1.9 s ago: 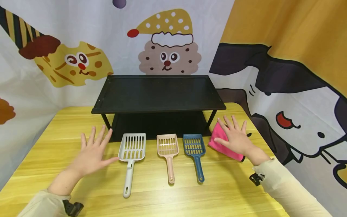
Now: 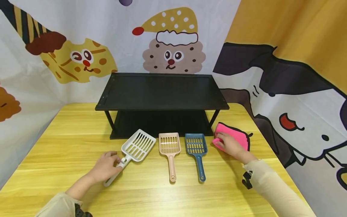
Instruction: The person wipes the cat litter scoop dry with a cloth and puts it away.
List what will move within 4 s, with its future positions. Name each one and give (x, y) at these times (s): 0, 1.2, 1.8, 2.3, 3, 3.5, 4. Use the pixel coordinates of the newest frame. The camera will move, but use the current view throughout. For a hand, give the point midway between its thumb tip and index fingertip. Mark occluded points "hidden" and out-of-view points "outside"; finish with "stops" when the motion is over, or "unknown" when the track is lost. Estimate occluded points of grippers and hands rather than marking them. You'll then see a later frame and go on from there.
white litter scoop: (132, 154) (137, 147) (151, 147) (159, 144) (166, 146) (164, 144) (164, 140)
bright pink cloth: (233, 137) (233, 136) (223, 139) (209, 140) (190, 152) (185, 147) (187, 143)
left hand: (122, 166) (123, 154) (134, 151) (144, 148) (156, 147) (154, 145) (155, 142)
right hand: (216, 140) (239, 123) (229, 121) (211, 122) (174, 135) (170, 146) (171, 141)

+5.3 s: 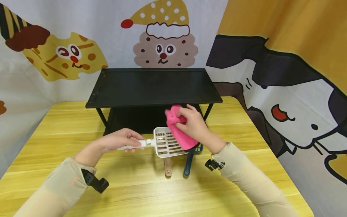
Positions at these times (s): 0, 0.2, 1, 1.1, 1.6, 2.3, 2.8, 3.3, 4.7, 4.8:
white litter scoop: (159, 143) (161, 144) (151, 139) (148, 135) (152, 126) (148, 126) (152, 146) (156, 143) (147, 136) (146, 136)
bright pink cloth: (182, 129) (180, 136) (190, 133) (192, 132) (172, 141) (181, 130) (179, 125) (166, 126) (180, 126) (182, 126)
left hand: (144, 144) (147, 145) (135, 140) (132, 138) (139, 134) (133, 134) (133, 145) (139, 141) (129, 137) (128, 136)
right hand: (177, 122) (165, 129) (182, 120) (185, 119) (169, 126) (184, 115) (177, 115) (164, 122) (176, 113) (178, 113)

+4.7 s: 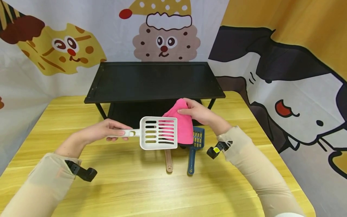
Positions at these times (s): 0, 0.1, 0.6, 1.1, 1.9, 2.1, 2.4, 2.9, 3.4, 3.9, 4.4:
white litter scoop: (147, 133) (147, 133) (142, 127) (133, 109) (115, 88) (115, 88) (115, 88) (116, 84) (117, 82) (118, 79) (118, 76)
bright pink cloth: (182, 122) (183, 122) (194, 119) (207, 118) (208, 120) (208, 120) (211, 118) (212, 118) (213, 119) (216, 120) (217, 120)
left hand: (129, 133) (128, 133) (122, 130) (109, 117) (101, 101) (101, 104) (98, 113) (107, 111) (115, 109) (119, 108) (120, 105)
right hand: (177, 109) (180, 109) (198, 102) (212, 102) (212, 104) (213, 104) (215, 103) (216, 103) (217, 103) (220, 103) (220, 105)

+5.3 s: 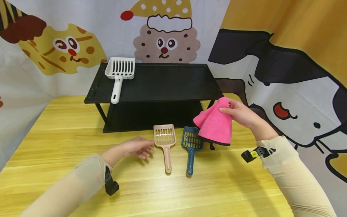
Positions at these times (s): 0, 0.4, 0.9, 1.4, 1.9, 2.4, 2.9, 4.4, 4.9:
pale pink litter scoop: (165, 144) (165, 144) (161, 143) (148, 138) (144, 135) (149, 134) (146, 131) (151, 142) (151, 141)
bright pink cloth: (215, 122) (213, 123) (212, 122) (205, 119) (187, 122) (175, 130) (171, 132) (167, 129) (170, 136)
left hand: (154, 146) (165, 154) (162, 154) (145, 148) (134, 144) (139, 139) (138, 138) (137, 142) (137, 142)
right hand: (219, 107) (217, 108) (216, 107) (209, 103) (189, 109) (163, 126) (154, 143) (154, 127) (160, 130)

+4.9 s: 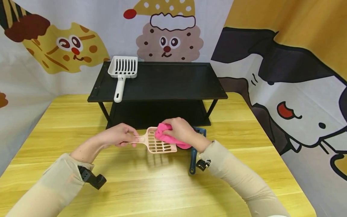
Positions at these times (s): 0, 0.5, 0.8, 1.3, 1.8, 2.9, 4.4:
pale pink litter scoop: (153, 140) (148, 135) (140, 127) (143, 129) (141, 128) (148, 142) (151, 137)
bright pink cloth: (172, 135) (178, 127) (177, 127) (171, 131) (174, 129) (173, 136) (164, 123)
left hand: (140, 141) (132, 139) (128, 135) (135, 136) (131, 135) (133, 139) (135, 136)
right hand: (162, 129) (171, 115) (173, 113) (158, 127) (169, 119) (163, 126) (164, 115)

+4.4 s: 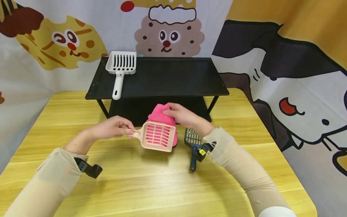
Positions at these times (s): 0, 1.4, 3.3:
pale pink litter scoop: (151, 135) (144, 128) (149, 84)
bright pink cloth: (164, 121) (199, 111) hidden
left hand: (135, 135) (128, 131) (144, 90)
right hand: (164, 113) (207, 93) unknown

